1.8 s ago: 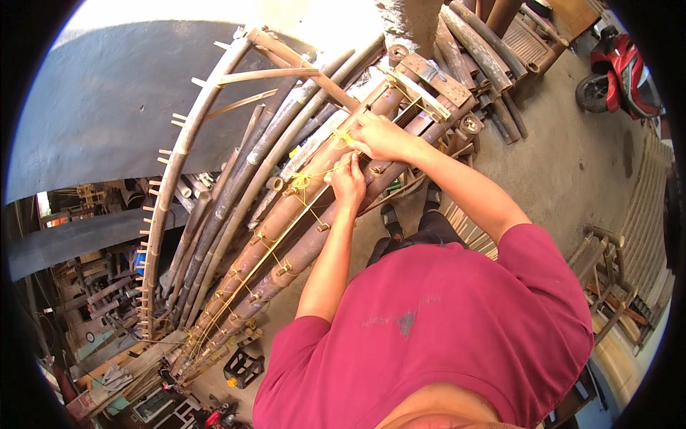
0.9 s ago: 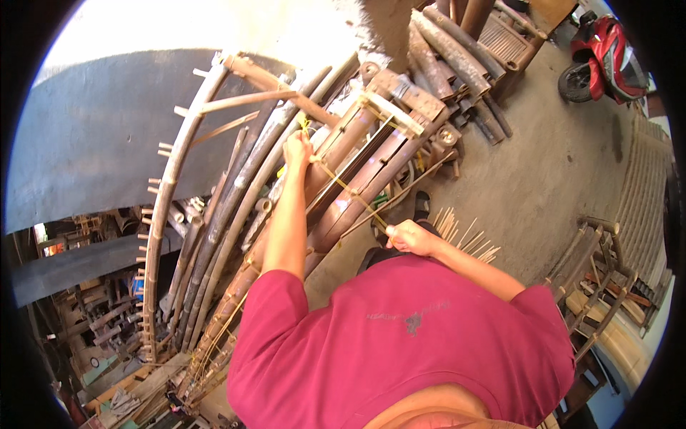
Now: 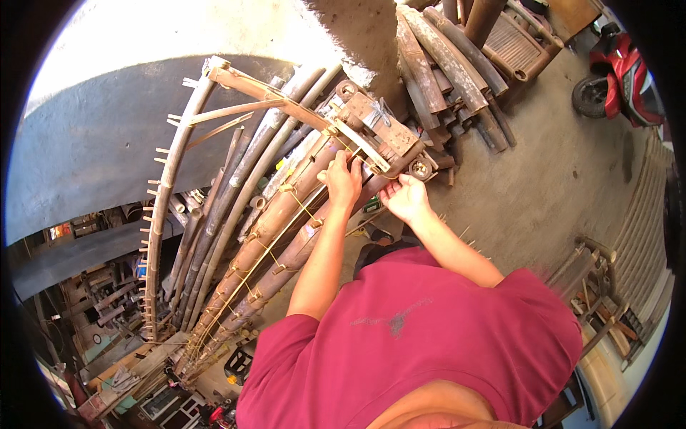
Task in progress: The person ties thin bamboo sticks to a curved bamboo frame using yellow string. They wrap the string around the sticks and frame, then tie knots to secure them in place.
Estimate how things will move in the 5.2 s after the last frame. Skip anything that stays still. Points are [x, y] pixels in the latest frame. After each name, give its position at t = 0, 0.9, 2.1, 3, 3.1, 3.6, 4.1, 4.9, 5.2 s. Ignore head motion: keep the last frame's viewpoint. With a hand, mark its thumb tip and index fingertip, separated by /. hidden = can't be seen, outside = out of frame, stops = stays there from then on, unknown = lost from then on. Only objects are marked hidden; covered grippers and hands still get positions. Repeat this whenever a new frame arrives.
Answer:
thin bamboo strip: [267, 251] [267, 249] [228, 300] [228, 300] [228, 296] [229, 294] [239, 280] [220, 312] [232, 294]
yellow string: [370, 166] [366, 165] [343, 161] [343, 161] [343, 161] [343, 161] hidden hidden hidden
yellow string: [268, 251] [268, 251] [212, 238] [267, 252] stops
yellow string: [244, 282] [244, 282] [244, 282] [247, 290] [214, 301] [246, 296] [257, 262] [244, 284] [244, 284]
yellow string: [226, 305] [226, 305] [226, 305] [226, 305] [226, 305] [226, 305] [226, 305] [234, 337] [236, 300]
left hand: [358, 158]/[351, 156] [346, 138]/[351, 141] [272, 245]/[273, 241] [249, 267]/[249, 261] [256, 267]/[254, 261] [247, 270]/[252, 269] [221, 242]/[223, 236] [228, 297]/[232, 292] [203, 273]/[210, 271]
right hand: [399, 177]/[393, 178] [380, 215]/[395, 215] [235, 251]/[250, 246] [259, 287]/[254, 287] [226, 292]/[229, 290] [261, 323]/[274, 319] [385, 306]/[374, 304] [223, 334]/[233, 329] [247, 328]/[257, 326]

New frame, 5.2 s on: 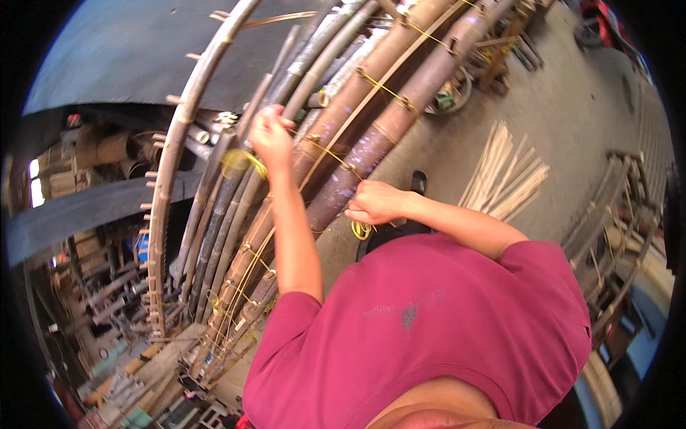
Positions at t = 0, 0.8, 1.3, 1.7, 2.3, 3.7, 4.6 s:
thin bamboo strip: [325, 153] [280, 222] [315, 172] [307, 177] stops
yellow string: [270, 218] [230, 215] [316, 239] [297, 222] [281, 232] [281, 222] [281, 222]
yellow string: hidden [240, 301] [240, 301] [240, 301] [240, 301] hidden [198, 291]
left hand: [277, 114]/[288, 114] [288, 210]/[287, 201] [282, 206]/[286, 205] [256, 171]/[261, 167] [166, 186]/[164, 179] [229, 220]/[232, 215] [244, 282]/[246, 275]
right hand: [351, 216]/[365, 213] [253, 218]/[278, 206] [328, 270]/[341, 265] [326, 244]/[339, 251] [394, 236]/[384, 234] [293, 298]/[302, 294] [213, 305]/[226, 305]

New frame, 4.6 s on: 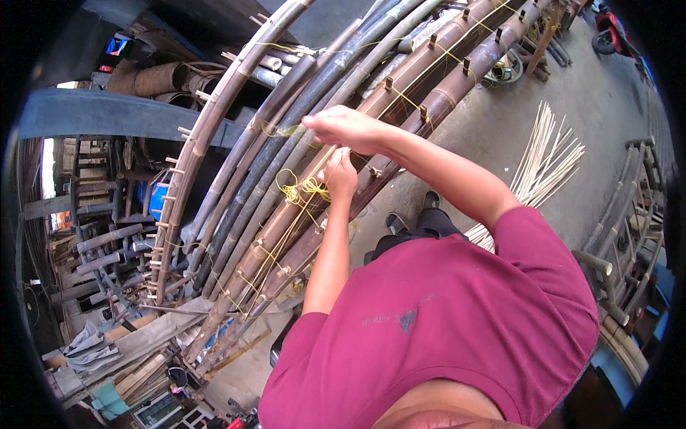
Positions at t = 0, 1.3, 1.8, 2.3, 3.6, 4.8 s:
thin bamboo strip: [397, 101] [394, 108] [404, 100] [400, 96] [400, 96] [327, 183]
yellow string: [287, 131] [356, 153] [356, 153] [356, 153] [356, 153] hidden
yellow string: [300, 193] [251, 265] [314, 264] [313, 217] stops
yellow string: hidden [246, 285] [246, 285] [246, 285] [246, 285] [219, 294]
left hand: [345, 154]/[344, 153] [311, 205]/[306, 198] [306, 205]/[309, 202] [286, 161]/[287, 159] [264, 239]/[271, 237] [254, 275]/[257, 267]
right hand: [317, 139]/[330, 155] [260, 252]/[273, 247] [314, 264]/[330, 261] [339, 264]/[354, 262] [285, 295]/[300, 291] [222, 271]/[234, 268]

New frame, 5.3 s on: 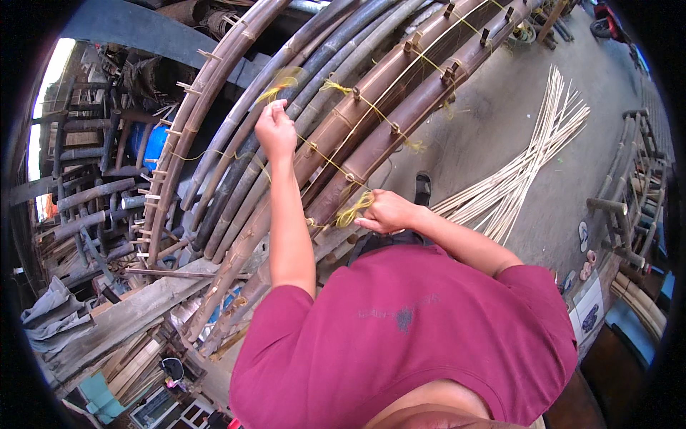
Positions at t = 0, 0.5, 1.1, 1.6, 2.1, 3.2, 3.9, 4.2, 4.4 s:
thin bamboo strip: [429, 48] [429, 48] [429, 48] [429, 48] hidden [454, 29] [452, 14] stops
yellow string: [375, 109] [375, 109] [375, 109] [375, 109] [375, 109] [404, 136] [372, 106] stops
yellow string: [330, 163] [327, 147] stops
yellow string: [241, 158] [288, 215] [203, 213] [297, 224] [293, 200] stops
left hand: [283, 113]/[286, 113] [284, 199]/[284, 197] [293, 204]/[300, 200] [254, 154]/[259, 154] [338, 116]/[333, 110] [362, 124]/[358, 120] [371, 122]/[367, 119] stops
right hand: [358, 224]/[377, 222] [326, 232]/[322, 235] [254, 221]/[277, 221] [359, 228]/[369, 238] [434, 196]/[438, 200] [393, 120]/[391, 134] [385, 159]/[406, 161] [391, 175]/[406, 172] [399, 175]/[410, 164]

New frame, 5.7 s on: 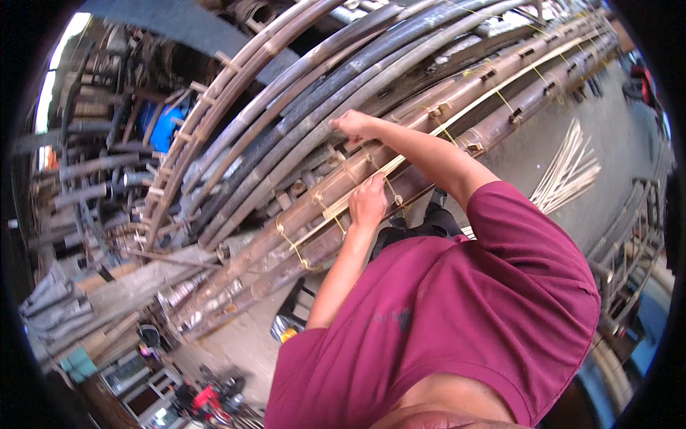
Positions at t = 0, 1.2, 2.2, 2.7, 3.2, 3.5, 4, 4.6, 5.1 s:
thin bamboo strip: hidden [527, 219] hidden [550, 56] [585, 33] [594, 37] [594, 31] [603, 30] hidden
left hand: [381, 182]/[381, 176] [518, 237]/[518, 230] [598, 138]/[595, 125] [510, 93]/[501, 99] [579, 33]/[569, 25] [593, 25]/[587, 19] [591, 24]/[588, 24] [594, 26]/[590, 22] [593, 18]/[592, 20]
right hand: [329, 121]/[339, 132] [521, 227]/[519, 231] [646, 116]/[643, 110] [556, 63]/[548, 64] [607, 102]/[600, 103] [615, 85]/[610, 85] [611, 60]/[607, 61] [594, 13]/[591, 15] [611, 52]/[613, 57]

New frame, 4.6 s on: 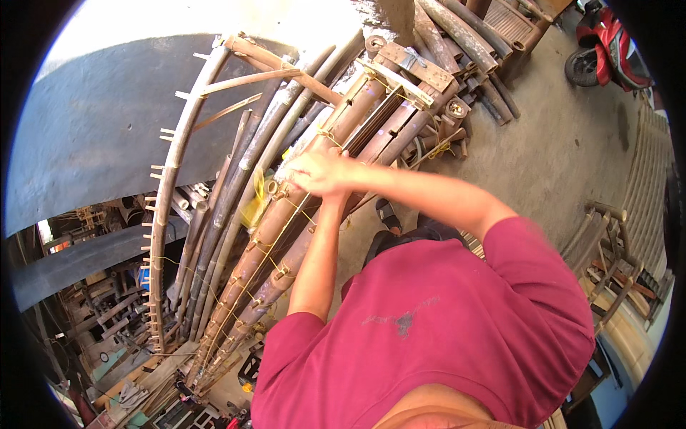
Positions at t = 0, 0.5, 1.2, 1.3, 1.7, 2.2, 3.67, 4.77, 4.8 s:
thin bamboo strip: [274, 247] [275, 244] [288, 220] [288, 223] [291, 220] [231, 303] stops
yellow string: [388, 88] [388, 88] [469, 70] [248, 123] [414, 143] [406, 103] [389, 110] stops
yellow string: [257, 202] [357, 156] [351, 143] stops
yellow string: [268, 257] [268, 257] [268, 257] [268, 257] [268, 257] hidden hidden [274, 278] [275, 277]
left hand: [346, 150]/[342, 144] [336, 139]/[342, 139] [394, 106]/[385, 103] [394, 103]/[387, 103] [390, 99]/[387, 103] [338, 63]/[335, 67] [270, 160]/[273, 159] [252, 232]/[260, 228] [243, 224]/[251, 221]
right hand: [302, 160]/[309, 159] [372, 208]/[388, 206] [400, 92]/[390, 95] [342, 101]/[340, 106] [417, 141]/[432, 141] [434, 128]/[436, 137] [325, 269]/[321, 261] [283, 284]/[293, 281] [284, 280]/[293, 280]

